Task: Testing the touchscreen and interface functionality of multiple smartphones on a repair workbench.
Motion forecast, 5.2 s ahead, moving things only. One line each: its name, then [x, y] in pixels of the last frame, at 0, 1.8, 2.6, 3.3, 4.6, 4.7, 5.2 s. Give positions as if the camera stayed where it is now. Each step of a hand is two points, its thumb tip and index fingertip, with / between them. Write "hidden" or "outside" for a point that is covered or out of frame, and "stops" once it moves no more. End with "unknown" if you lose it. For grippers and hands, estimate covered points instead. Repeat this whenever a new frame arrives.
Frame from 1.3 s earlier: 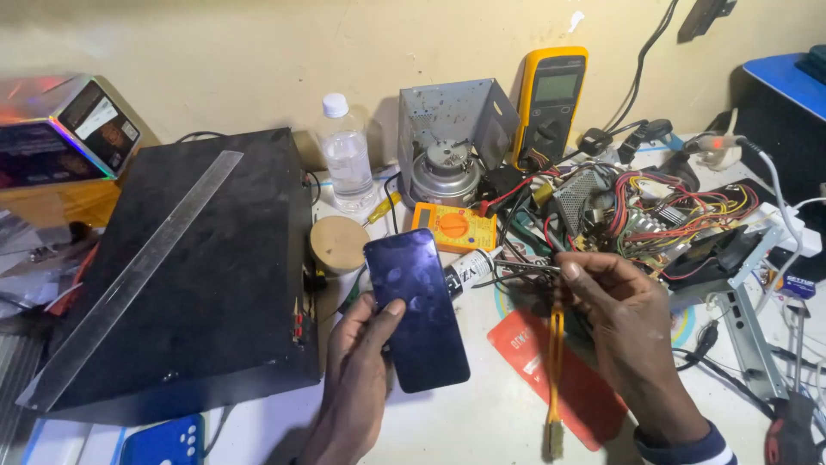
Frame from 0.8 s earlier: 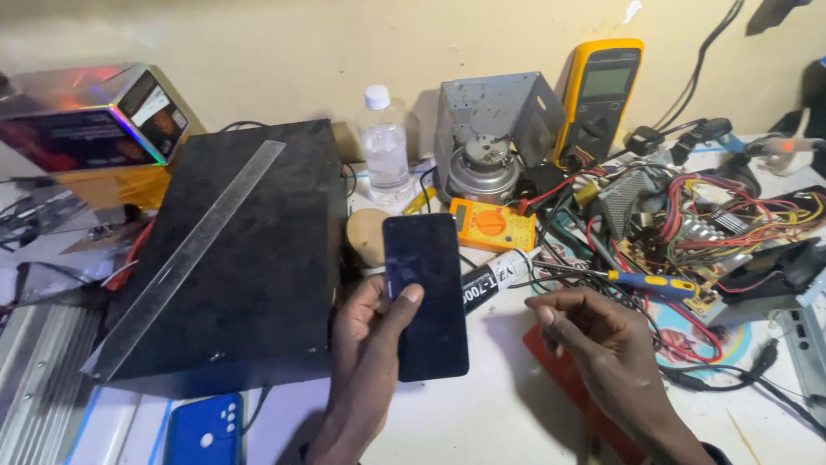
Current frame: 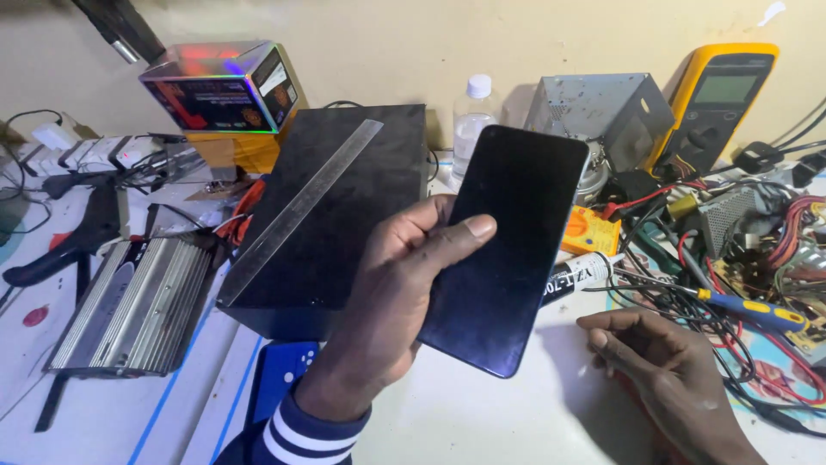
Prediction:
smartphone with blue edges: [503, 249] [602, 366] [529, 317] [544, 320] stops
blue phone case: [281, 385] hidden [567, 390] [604, 393] stops
left hand: [489, 225]/[473, 239] [590, 335]/[595, 323] [541, 309]/[541, 300] [567, 326]/[569, 303] [585, 309]/[570, 254] [588, 308]/[570, 251] [587, 318]/[564, 263]

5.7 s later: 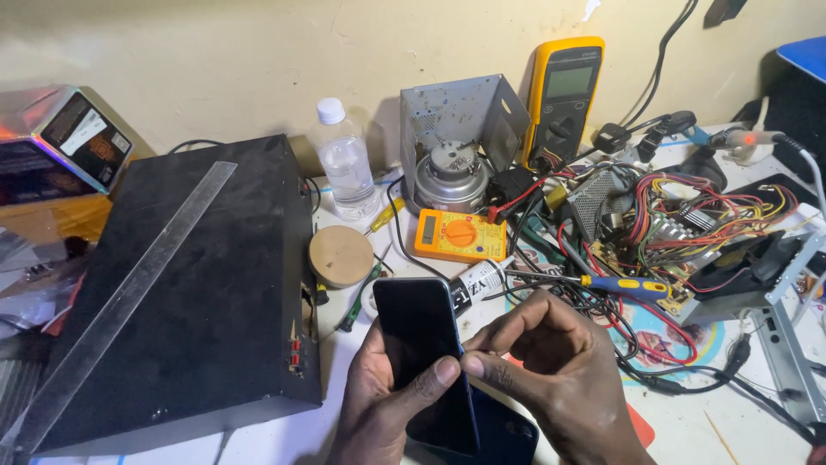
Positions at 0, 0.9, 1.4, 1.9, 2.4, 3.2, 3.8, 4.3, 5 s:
smartphone with blue edges: [426, 367] [434, 376] [434, 378] [423, 363] [427, 357] [448, 373] [443, 361] [445, 360] [453, 372]
left hand: [455, 360]/[443, 292] [457, 366]/[453, 309] [460, 363]/[453, 312] [448, 350]/[435, 307] [434, 340]/[432, 308] [419, 333]/[446, 331] [406, 323]/[430, 342] [410, 327]/[426, 353] [412, 337]/[450, 338]
right hand: [465, 364]/[499, 353] [472, 356]/[492, 341] [467, 351]/[487, 337] [469, 339]/[471, 332] [468, 338]/[466, 323] [486, 322]/[478, 307] [478, 340]/[479, 324] [492, 334]/[488, 322] [468, 368]/[471, 270]

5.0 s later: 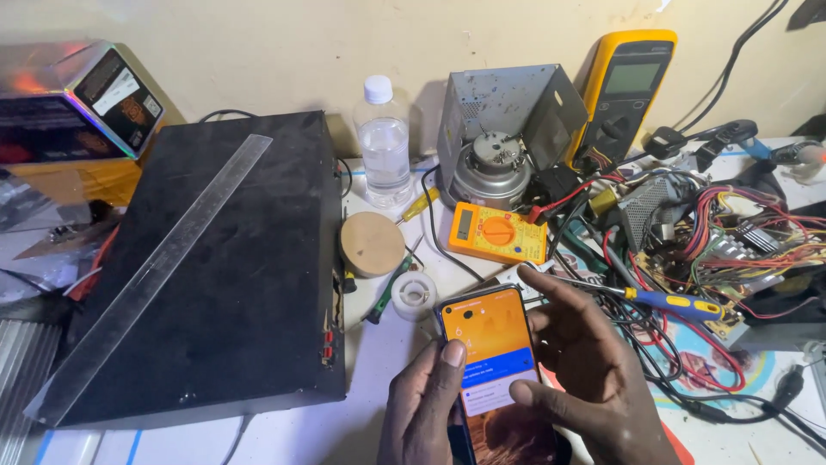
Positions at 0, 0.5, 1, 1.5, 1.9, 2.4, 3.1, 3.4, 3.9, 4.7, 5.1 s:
smartphone with blue edges: [498, 385] [495, 394] [447, 357] [450, 359] [466, 376] [493, 352] [482, 371] [470, 367] [472, 374] [478, 381] [474, 387]
left hand: [455, 343]/[492, 346] [451, 340]/[459, 326] [468, 347]/[433, 286] [474, 349]/[435, 291] [498, 365]/[461, 303] [455, 337]/[475, 313] [443, 321]/[463, 329] [473, 349]/[467, 311] [491, 364]/[479, 312] [503, 377]/[489, 315] [513, 383]/[484, 319]
right hand: [519, 384]/[523, 277] [543, 326]/[519, 302] [499, 374]/[505, 371] [490, 383]/[499, 379] [495, 350]/[496, 360] [522, 323]/[527, 341] [506, 333]/[516, 355] [515, 332]/[504, 356] [510, 351]/[505, 362] [518, 356]/[512, 355] [514, 353]/[519, 355]

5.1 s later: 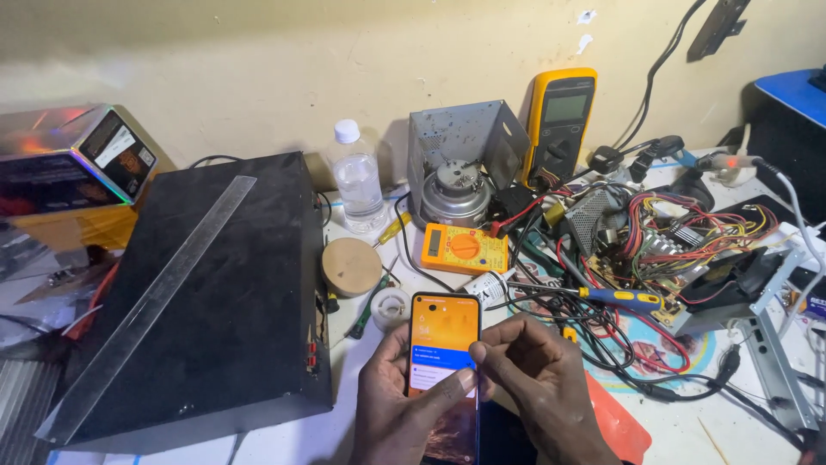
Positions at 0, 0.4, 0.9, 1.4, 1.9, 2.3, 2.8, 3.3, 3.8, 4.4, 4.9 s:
smartphone with blue edges: [443, 381] [452, 390] [490, 384] [490, 392] [486, 406] [444, 386] [427, 381] [431, 381] [433, 380] [432, 378] [445, 350]
left hand: [472, 372]/[449, 322] [484, 388]/[463, 325] [467, 371]/[482, 343] [464, 375]/[474, 374] [460, 364]/[476, 367] [414, 338]/[428, 336] [415, 338]/[417, 319] [438, 353]/[429, 315] [439, 355]/[436, 313] [439, 353]/[428, 309] [451, 331]/[439, 292]
right hand: [475, 348]/[481, 350] [492, 328]/[486, 319] [520, 311]/[516, 312] [517, 319]/[515, 322] [499, 329]/[495, 335] [508, 329]/[504, 335] [539, 413]/[547, 421] [562, 445]/[561, 420] [478, 350]/[471, 342] [473, 356]/[468, 343] [482, 332]/[478, 312]

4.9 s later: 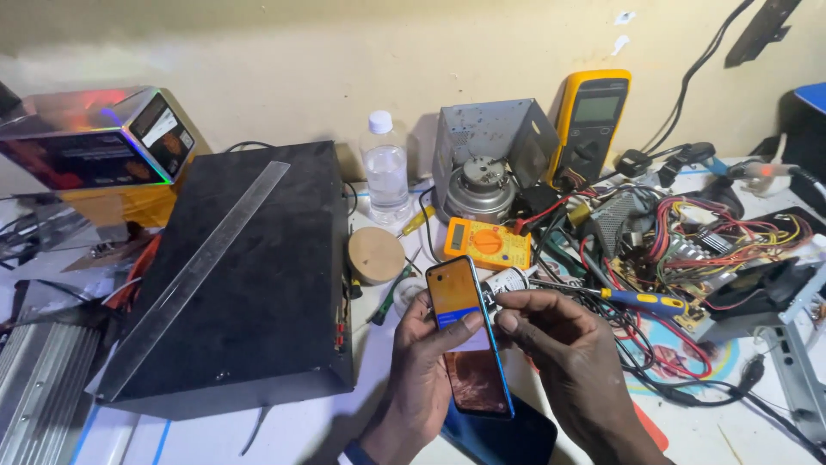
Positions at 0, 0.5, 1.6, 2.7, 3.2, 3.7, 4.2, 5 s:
smartphone with blue edges: [469, 337] [474, 341] [478, 342] [475, 351] [472, 342] [474, 347] [476, 348] [478, 357]
left hand: [476, 317]/[464, 281] [482, 322]/[469, 283] [495, 331]/[468, 288] [486, 327]/[468, 288] [485, 322]/[469, 282] [486, 326]/[470, 284] [488, 325]/[476, 287] [490, 326]/[479, 297]
right hand: [505, 321]/[501, 303] [504, 323]/[509, 308] [505, 331]/[525, 328] [498, 326]/[500, 331] [494, 325]/[497, 324] [497, 325]/[493, 323] [498, 320]/[496, 328] [512, 313]/[500, 317]

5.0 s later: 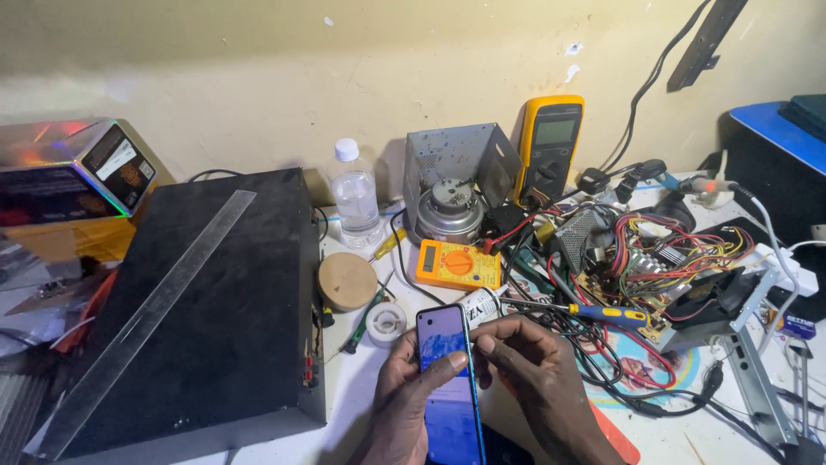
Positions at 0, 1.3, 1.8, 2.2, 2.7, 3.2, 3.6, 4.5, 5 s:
smartphone with blue edges: [450, 387] [466, 416] [464, 421] [429, 381] [407, 364] [395, 360] [392, 363] [402, 363] [422, 371]
blue phone case: [503, 448] [503, 448] [503, 448] [503, 448] [503, 448] [434, 461] [490, 397] [481, 371] [465, 355]
left hand: [462, 355]/[451, 324] [484, 371]/[475, 338] [494, 383]/[479, 346] [439, 343]/[428, 315] [414, 332]/[400, 306] [392, 324]/[381, 307] [387, 324]/[380, 307] [393, 329]/[382, 309] [410, 340]/[393, 316]
right hand: [482, 340]/[472, 344] [489, 340]/[493, 340] [487, 347]/[495, 347] [490, 341]/[482, 361] [437, 406]/[453, 424] [455, 423]/[462, 421] [502, 353]/[492, 352] [503, 348]/[491, 337] [487, 352]/[476, 323]

